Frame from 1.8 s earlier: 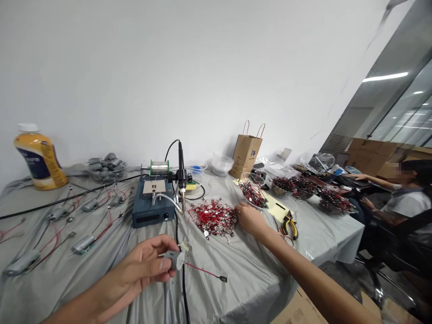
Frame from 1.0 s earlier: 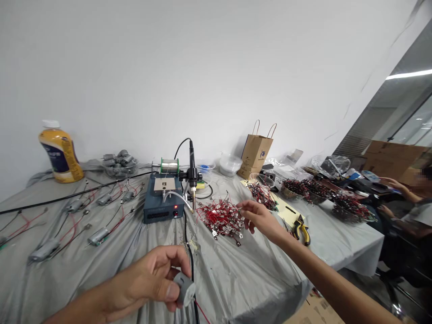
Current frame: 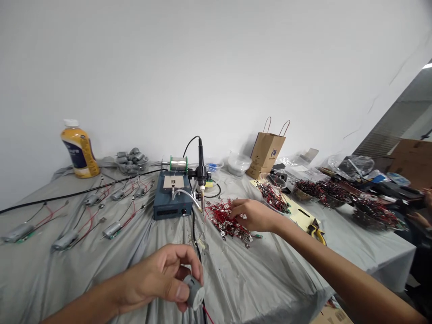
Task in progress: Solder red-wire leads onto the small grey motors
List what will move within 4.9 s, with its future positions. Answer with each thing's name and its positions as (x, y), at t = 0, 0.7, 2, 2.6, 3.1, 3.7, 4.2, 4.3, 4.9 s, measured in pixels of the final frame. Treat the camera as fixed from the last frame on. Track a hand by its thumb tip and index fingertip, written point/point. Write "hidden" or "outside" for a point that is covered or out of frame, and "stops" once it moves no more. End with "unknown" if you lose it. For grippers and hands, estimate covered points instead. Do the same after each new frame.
small grey motor with red lead: (193, 292) (190, 275) (190, 232) (194, 222) (196, 218) stops
red and black lead with green board: (233, 212) (236, 186) (222, 195) (219, 211) (217, 214) stops
left hand: (188, 295)/(195, 276) (188, 264)/(194, 264) (190, 231)/(188, 226) (195, 226)/(191, 217) (197, 222)/(190, 213) stops
right hand: (243, 218)/(230, 222) (241, 185)/(239, 185) (226, 197)/(223, 197) (225, 213)/(220, 213) (223, 217)/(218, 215) stops

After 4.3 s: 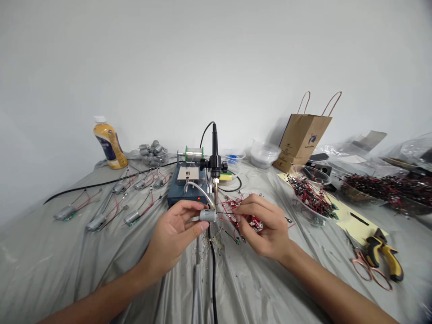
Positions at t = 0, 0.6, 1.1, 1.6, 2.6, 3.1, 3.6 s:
small grey motor with red lead: (208, 215) (208, 216) (208, 217) (206, 221) (203, 229) (189, 248) (171, 280)
red and black lead with green board: (232, 214) (232, 214) (232, 216) (231, 218) (234, 230) (213, 305) (204, 301)
left hand: (208, 220)/(202, 209) (208, 220)/(202, 210) (208, 220)/(203, 209) (206, 225)/(202, 215) (201, 234)/(195, 222) (175, 274)/(167, 247) (149, 313)/(149, 280)
right hand: (240, 217)/(234, 215) (240, 218)/(233, 216) (240, 220)/(233, 217) (239, 223)/(232, 219) (249, 217)/(238, 207) unknown

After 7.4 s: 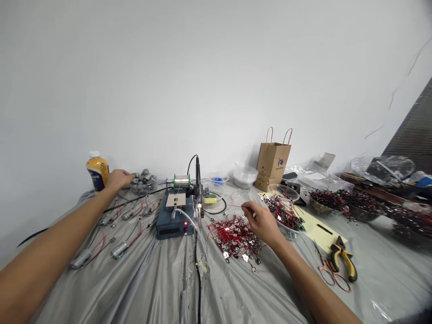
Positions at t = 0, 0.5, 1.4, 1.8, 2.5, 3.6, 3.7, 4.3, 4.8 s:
small grey motor: (130, 177) (119, 172) (165, 252) (168, 242) (189, 239) (189, 238) (188, 240) (190, 236) (191, 237)
red wire with metal tab: (238, 207) (237, 207) (224, 206) (224, 208) (217, 219) (216, 226) (216, 229) (213, 232) (210, 234)
left hand: (137, 174)/(131, 178) (130, 163)/(131, 164) (169, 252)/(170, 242) (170, 247)/(172, 233) (187, 237)/(189, 231) (193, 240)/(191, 230) stops
right hand: (243, 209)/(242, 209) (242, 210)/(241, 211) (226, 204)/(225, 207) (230, 209)/(228, 209) (224, 220)/(221, 221) (224, 229)/(222, 231) (223, 231)/(222, 234) stops

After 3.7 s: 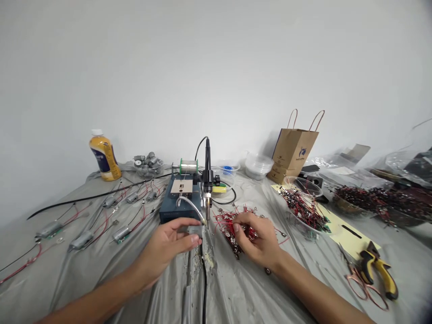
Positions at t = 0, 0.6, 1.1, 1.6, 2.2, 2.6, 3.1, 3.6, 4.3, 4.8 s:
small grey motor: (195, 231) (197, 227) (198, 229) (198, 229) (198, 229) (198, 229) (198, 230) (198, 230) (194, 261) (196, 270)
red wire with metal tab: (227, 221) (224, 225) (221, 227) (221, 227) (221, 227) (221, 227) (221, 228) (221, 228) (222, 257) (226, 274)
left hand: (199, 231)/(198, 220) (200, 234)/(197, 220) (201, 236)/(197, 221) (201, 236)/(197, 221) (201, 236)/(197, 222) (201, 236)/(197, 222) (201, 237)/(197, 223) (201, 237)/(197, 224) (198, 256)/(194, 249) (194, 257)/(195, 257)
right hand: (236, 225)/(234, 228) (234, 228)/(231, 229) (234, 228)/(232, 230) (235, 229)/(232, 230) (234, 229)/(232, 231) (234, 230)/(232, 232) (233, 231)/(231, 232) (233, 231)/(231, 232) (255, 203)/(252, 203) (306, 205)/(301, 200)

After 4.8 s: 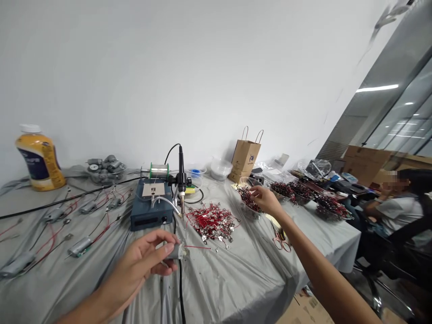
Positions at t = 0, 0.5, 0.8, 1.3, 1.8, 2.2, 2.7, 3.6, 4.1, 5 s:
small grey motor: (175, 251) (176, 253) (172, 254) (172, 253) (173, 254) (172, 255) (175, 263) (172, 258) (167, 251) (168, 231)
red wire with metal tab: (199, 248) (200, 249) (196, 251) (196, 251) (198, 254) (197, 253) (202, 264) (198, 263) (188, 265) (188, 237)
red and black lead with green board: hidden (252, 185) (258, 180) (259, 182) (272, 203) (271, 209) (267, 212) (255, 221) (207, 194) (204, 198)
left hand: (174, 241)/(173, 243) (173, 242)/(173, 245) (174, 241)/(174, 244) (174, 242)/(174, 245) (174, 244)/(174, 245) (173, 246)/(173, 246) (176, 250)/(175, 253) (175, 254)/(175, 248) (165, 248)/(166, 245) (170, 233)/(168, 225)
right hand: (252, 195)/(249, 192) (260, 182)/(256, 181) (261, 179)/(258, 178) (262, 181)/(258, 180) (270, 201)/(272, 202) (269, 202)/(271, 204) unknown

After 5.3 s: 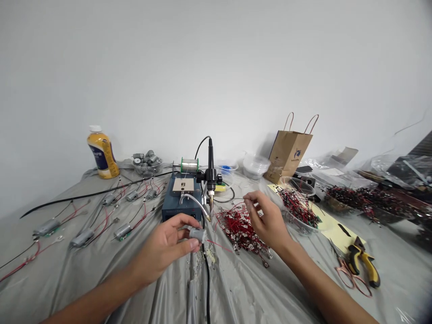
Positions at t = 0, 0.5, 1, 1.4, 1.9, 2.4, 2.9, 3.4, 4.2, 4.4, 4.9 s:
small grey motor: (196, 235) (201, 232) (203, 230) stops
red wire with metal tab: (219, 246) (216, 241) (220, 235) stops
red and black lead with green board: (241, 199) (233, 217) (230, 223) stops
left hand: (199, 239)/(198, 228) (203, 234)/(199, 223) (203, 232)/(200, 222) stops
right hand: (247, 203)/(244, 202) (240, 219)/(236, 219) (236, 225)/(232, 224) (235, 227)/(230, 225) stops

